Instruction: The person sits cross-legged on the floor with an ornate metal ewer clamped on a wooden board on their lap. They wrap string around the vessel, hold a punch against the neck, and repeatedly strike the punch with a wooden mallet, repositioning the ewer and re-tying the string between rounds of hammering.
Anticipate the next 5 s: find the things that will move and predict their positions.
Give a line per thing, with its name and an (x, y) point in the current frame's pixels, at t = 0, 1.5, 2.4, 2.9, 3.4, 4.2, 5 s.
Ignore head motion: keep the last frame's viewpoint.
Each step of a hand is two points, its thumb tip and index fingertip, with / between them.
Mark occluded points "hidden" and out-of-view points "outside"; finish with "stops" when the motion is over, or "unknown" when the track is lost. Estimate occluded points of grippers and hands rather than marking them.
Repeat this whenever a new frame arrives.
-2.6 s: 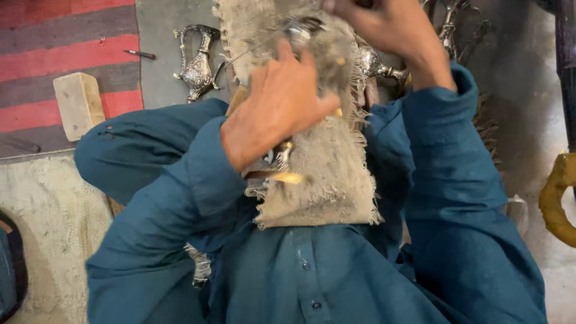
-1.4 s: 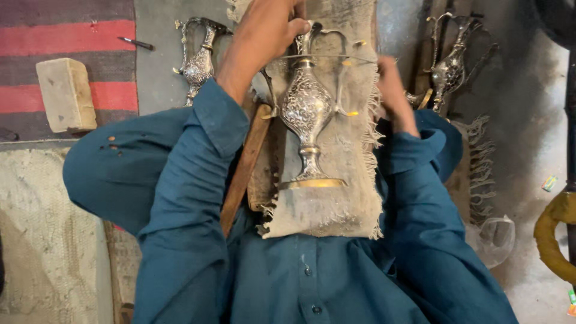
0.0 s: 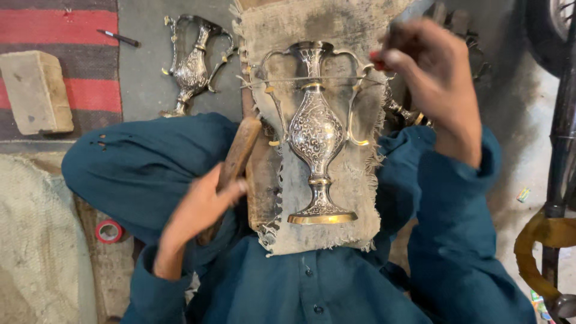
wooden stick mallet: (232, 171) (233, 50) (220, 2) outside outside outside outside
metal punch with red tape: (385, 50) (315, 48) (310, 41) stops
left hand: (240, 179)/(233, 166) (245, 100)/(228, 59) (205, 44)/outside (207, 26)/outside unknown
right hand: (386, 53)/(388, 40) (309, 51)/(317, 29) (304, 47)/(314, 22) (302, 48)/(314, 23) (303, 48)/(315, 19) stops

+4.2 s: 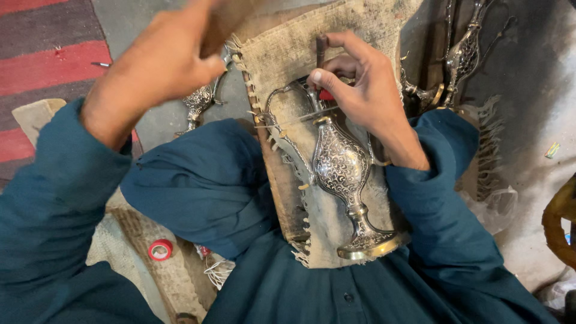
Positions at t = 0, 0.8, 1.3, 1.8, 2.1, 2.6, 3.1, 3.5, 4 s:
wooden stick mallet: (225, 20) (230, 33) (244, 30) (213, 8) (215, 22) (234, 50) (234, 49) (225, 47) (216, 34)
metal punch with red tape: (320, 67) (319, 66) (326, 65) (323, 62) (337, 59) (321, 72) stops
left hand: (213, 56)/(222, 0) (212, 55)/outside (222, 62)/(244, 6) (221, 36)/outside (205, 55)/outside (220, 92)/(228, 36) (217, 76)/(233, 17) (212, 69)/(228, 11) (213, 68)/(225, 5)
right hand: (314, 76)/(318, 44) (317, 75)/(319, 43) (319, 74)/(323, 50) (317, 73)/(319, 49) (328, 69)/(331, 46) (318, 82)/(322, 53) stops

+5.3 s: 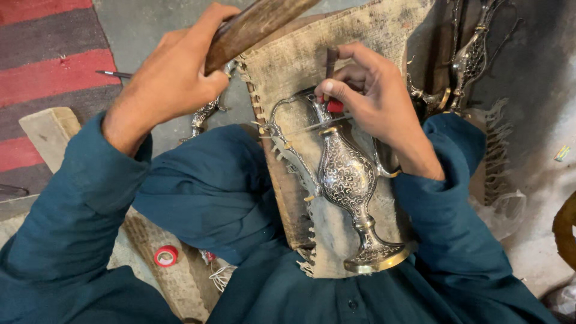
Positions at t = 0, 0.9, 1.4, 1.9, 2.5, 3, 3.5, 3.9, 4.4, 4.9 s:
wooden stick mallet: (239, 34) (196, 81) (230, 154) (218, 135) (217, 129) (222, 133) (226, 124) (227, 118) (200, 129) (217, 149)
metal punch with red tape: (328, 76) (364, 52) (290, 75) (285, 77) (286, 78) (289, 78) (291, 78) (288, 73) (288, 71) (301, 68)
left hand: (221, 71)/(235, 5) (201, 123)/(187, 79) (257, 190)/(234, 166) (237, 159)/(204, 133) (229, 156)/(199, 127) (227, 152)/(195, 126) (221, 142)/(194, 116) (224, 142)/(200, 117) (223, 143)/(201, 116) (251, 163)/(215, 131)
right hand: (325, 86)/(328, 62) (362, 62)/(361, 26) (300, 84)/(282, 59) (296, 83)/(288, 67) (295, 87)/(290, 69) unknown

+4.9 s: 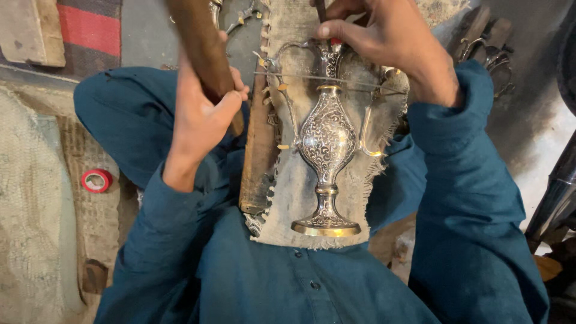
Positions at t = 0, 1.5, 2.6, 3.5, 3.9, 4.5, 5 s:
wooden stick mallet: (207, 59) (226, 38) (221, 17) (239, 34) (212, 30) (235, 26) (233, 11)
left hand: (236, 91)/(212, 37) (214, 62)/(206, 9) (206, 51)/outside (213, 63)/(215, 6) (208, 57)/outside (217, 54)/outside (211, 38)/outside

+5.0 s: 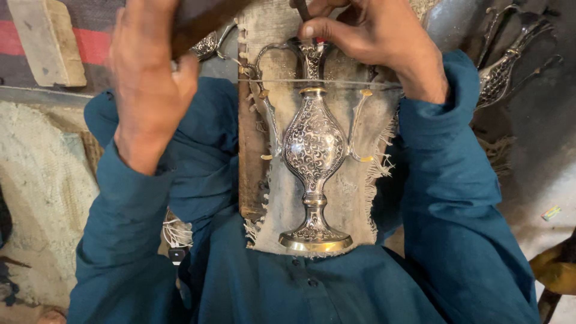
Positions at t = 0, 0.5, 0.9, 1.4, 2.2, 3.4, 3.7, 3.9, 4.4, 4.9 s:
wooden stick mallet: (198, 25) (175, 26) (167, 20) (202, 44) (207, 35) (189, 23) (223, 24) (221, 23) (216, 26) (218, 152)
metal punch with red tape: (305, 16) (306, 15) (304, 14) (314, 22) (314, 20) (315, 20) (317, 20) (317, 20) (319, 21) (431, 151)
left hand: (183, 55)/(176, 1) (184, 54)/outside (182, 56)/outside (200, 77)/(183, 20) (186, 70)/(182, 1) (187, 61)/outside (184, 60)/outside (183, 59)/outside (183, 71)/(183, 6) (207, 177)/(219, 142)
right hand: (315, 34)/(316, 20) (313, 33)/(314, 24) (313, 34)/(313, 14) (325, 37)/(324, 27) (322, 34)/(324, 24) (323, 37)/(324, 19) (325, 36)/(321, 13) (323, 38)/(320, 14) (338, 27)/(335, 17) (430, 163)/(425, 160)

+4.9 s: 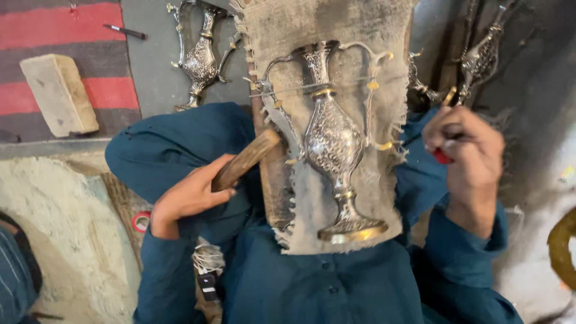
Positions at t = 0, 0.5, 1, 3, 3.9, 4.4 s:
engraved two-handled metal ewer: (333, 141) (333, 145) (339, 128) (424, 63) hidden hidden
thin string: (320, 86) (305, 85) (294, 61) (352, 66) (336, 75) (336, 75)
left hand: (231, 192)/(237, 157) (275, 94)/(274, 82) (265, 75)/(260, 71) (299, 70)/(296, 67) (174, 8)/outside (213, 79)/(206, 18)
right hand: (447, 137)/(441, 136) (314, 117)/(348, 103) (317, 96)/(334, 64) (427, 55)/(431, 38) (420, 54)/(419, 37) (446, 114)/(436, 106)

